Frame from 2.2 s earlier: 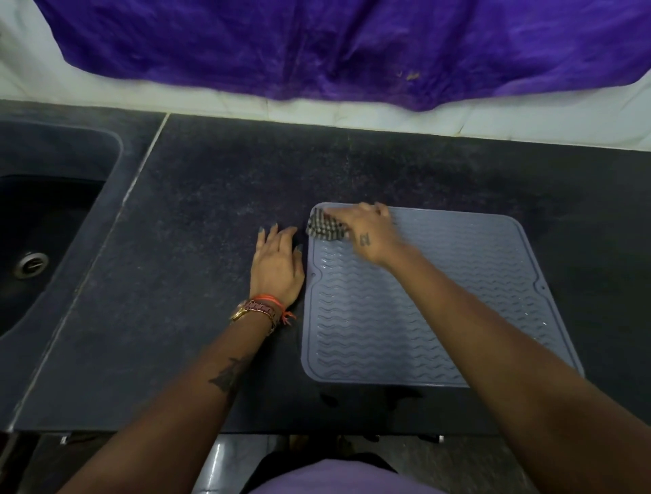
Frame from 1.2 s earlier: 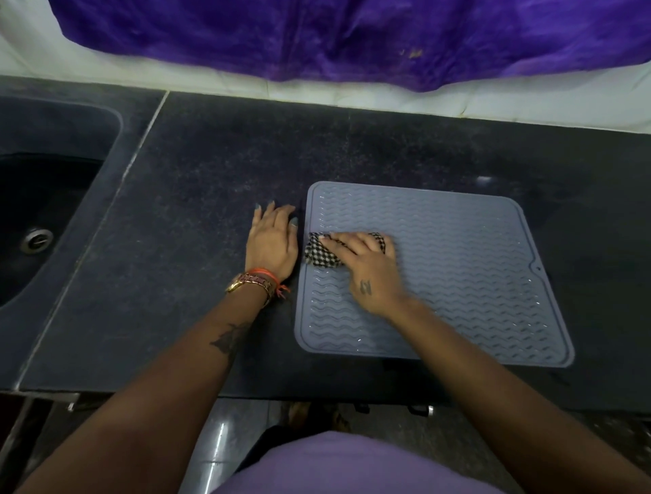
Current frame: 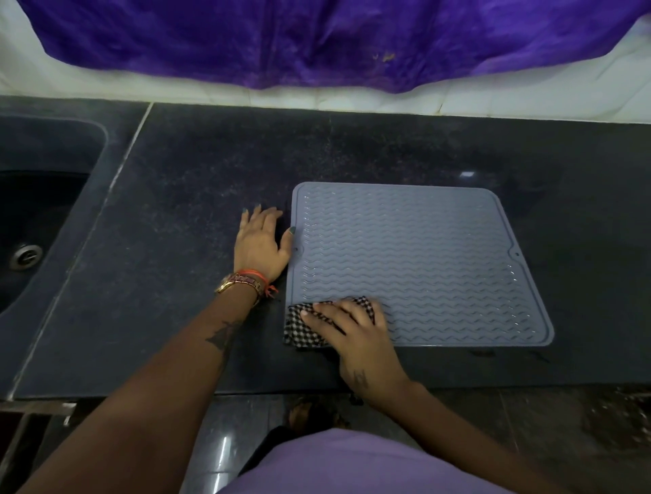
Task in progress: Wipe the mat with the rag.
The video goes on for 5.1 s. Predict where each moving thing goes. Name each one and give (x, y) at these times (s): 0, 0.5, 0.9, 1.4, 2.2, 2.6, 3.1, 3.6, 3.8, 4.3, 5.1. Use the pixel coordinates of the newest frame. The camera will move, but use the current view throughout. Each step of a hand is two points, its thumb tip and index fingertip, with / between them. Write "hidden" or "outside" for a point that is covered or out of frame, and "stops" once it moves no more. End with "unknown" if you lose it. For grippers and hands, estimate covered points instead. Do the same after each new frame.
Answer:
black-and-white checkered rag: (315, 324) (327, 341) (376, 330) (379, 317) (374, 249) (362, 228) (365, 206) (383, 186) (402, 183) (407, 197) (404, 267)
left hand: (289, 229)/(278, 213) (291, 233)/(281, 216) (299, 231)/(285, 216) (337, 239)/(325, 214) (343, 236)/(333, 214) (336, 232)/(330, 213) (336, 230)/(328, 213) (338, 231)/(329, 214) (340, 231)/(330, 214) (344, 236)/(331, 215) (348, 241)/(332, 216)
right hand: (342, 352)/(309, 320) (355, 356)/(320, 327) (398, 345)/(369, 321) (407, 317)/(376, 303) (399, 260)/(375, 240) (387, 234)/(362, 213) (385, 210)/(363, 193) (402, 192)/(386, 176) (419, 188)/(403, 171) (430, 204)/(410, 184) (431, 285)/(408, 261)

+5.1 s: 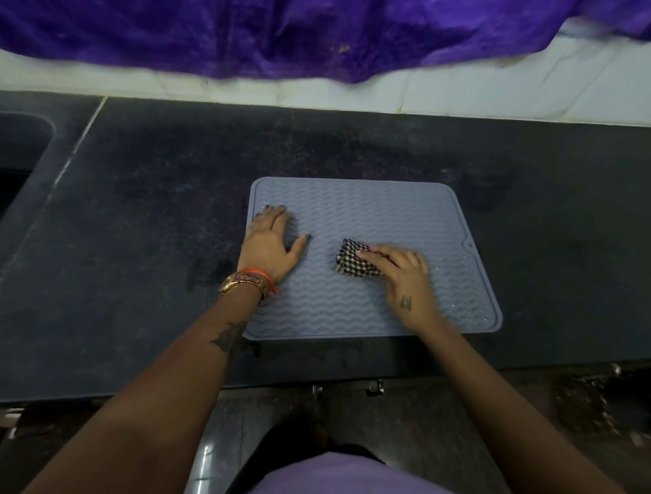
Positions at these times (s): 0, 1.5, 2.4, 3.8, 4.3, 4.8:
black-and-white checkered rag: (360, 259) (404, 298) (403, 222) (426, 199) (427, 232) (434, 258)
left hand: (305, 234)/(290, 210) (335, 230)/(314, 200) (360, 227)/(339, 203) stops
right hand: (387, 276)/(364, 253) (435, 306)/(409, 289) (422, 229)/(408, 213) (447, 208)/(428, 193) (453, 245)/(431, 229) (461, 272)/(441, 252)

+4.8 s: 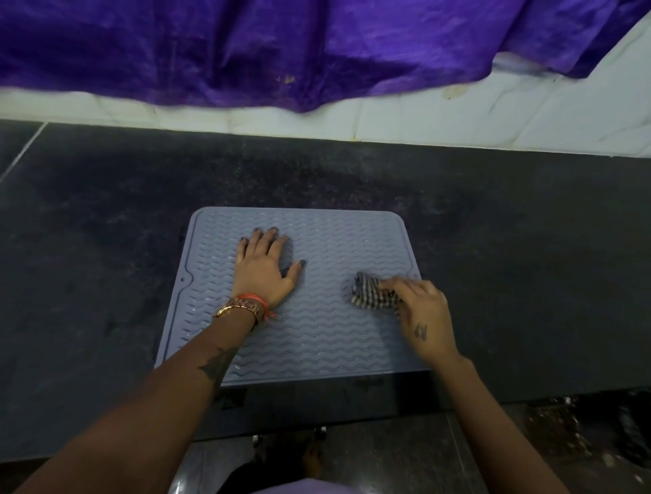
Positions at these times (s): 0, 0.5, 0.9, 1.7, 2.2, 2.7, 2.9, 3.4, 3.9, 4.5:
black-and-white checkered rag: (376, 291) (388, 331) (366, 364) (320, 311) (324, 264) (320, 237) (319, 227) (319, 196) (362, 186) (311, 218)
left hand: (300, 260)/(284, 234) (299, 261)/(284, 236) (299, 262)/(282, 236) (251, 264)/(236, 239) stops
right hand: (404, 305)/(383, 285) (418, 346)/(397, 324) (393, 373)/(371, 358) (348, 320)/(327, 302) (352, 270)/(330, 256) (346, 240)/(325, 227) (344, 233)/(325, 221) (343, 200)/(327, 188) (354, 177)/(353, 178) (307, 231)/(316, 205)

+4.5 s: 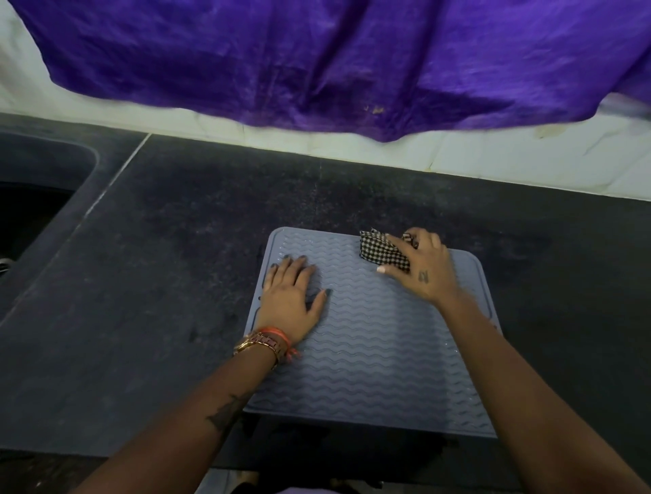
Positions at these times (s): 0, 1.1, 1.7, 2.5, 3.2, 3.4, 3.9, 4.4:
black-and-white checkered rag: (387, 250) (344, 293) (334, 377) (282, 380) (305, 279) (309, 267) (318, 234) (276, 244)
left hand: (325, 289)/(313, 263) (314, 282)/(307, 258) (307, 279)/(307, 261) (258, 289)/(260, 266) (248, 289)/(251, 266) (248, 289)/(251, 266) (249, 288)/(250, 265) (247, 283)/(249, 259)
right hand: (383, 263)/(392, 237) (353, 305)/(347, 280) (344, 397)/(336, 370) (295, 387)/(283, 365) (320, 290)/(313, 270) (324, 269)/(317, 252) (327, 243)/(324, 224) (289, 252)/(282, 233)

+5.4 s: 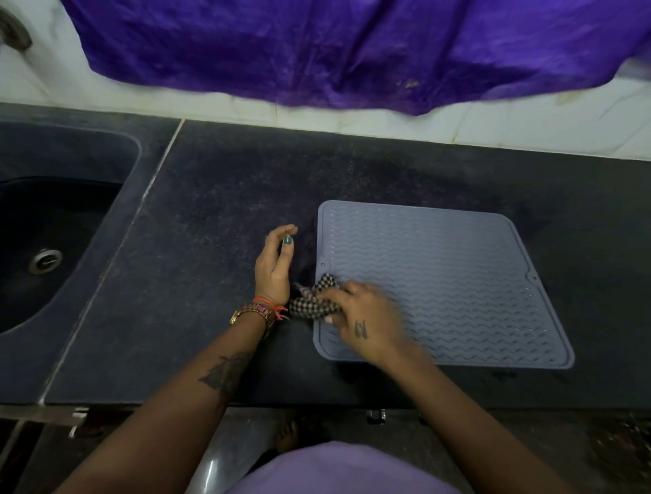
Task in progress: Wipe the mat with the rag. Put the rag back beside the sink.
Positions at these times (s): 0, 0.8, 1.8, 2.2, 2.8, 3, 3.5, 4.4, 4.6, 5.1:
black-and-white checkered rag: (316, 299) (368, 356) (390, 305) (323, 296) (77, 253) (1, 230) outside outside outside outside
left hand: (290, 238)/(297, 229) (308, 248)/(310, 241) (400, 290)/(381, 277) (309, 267)/(336, 266) (52, 212)/(108, 218) outside/(24, 194) outside outside outside outside
right hand: (328, 314)/(317, 291) (381, 367)/(364, 341) (402, 317)/(395, 298) (366, 272)/(338, 278) (32, 246)/(71, 227) outside/(2, 202) outside outside outside outside

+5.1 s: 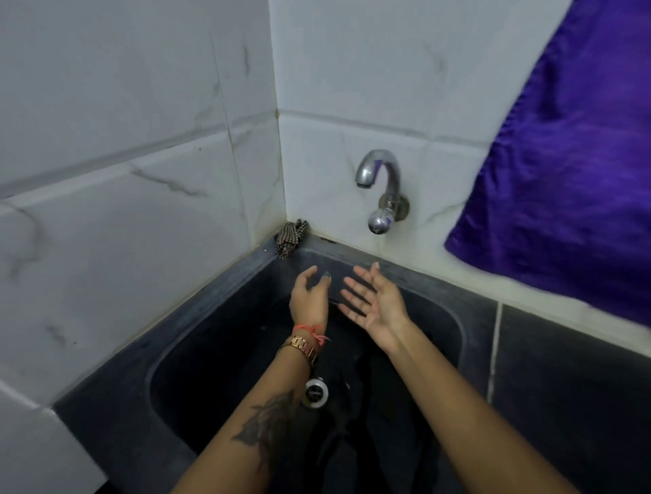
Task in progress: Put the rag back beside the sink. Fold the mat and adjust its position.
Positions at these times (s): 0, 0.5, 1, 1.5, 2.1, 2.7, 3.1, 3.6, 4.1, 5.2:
gray ridged silicone mat: outside outside outside outside outside outside outside outside outside (489, 493)
left hand: (329, 276)/(321, 266) (588, 477)/(566, 441) outside outside outside outside outside outside outside outside
right hand: (370, 265)/(350, 269) outside/(642, 468) unknown

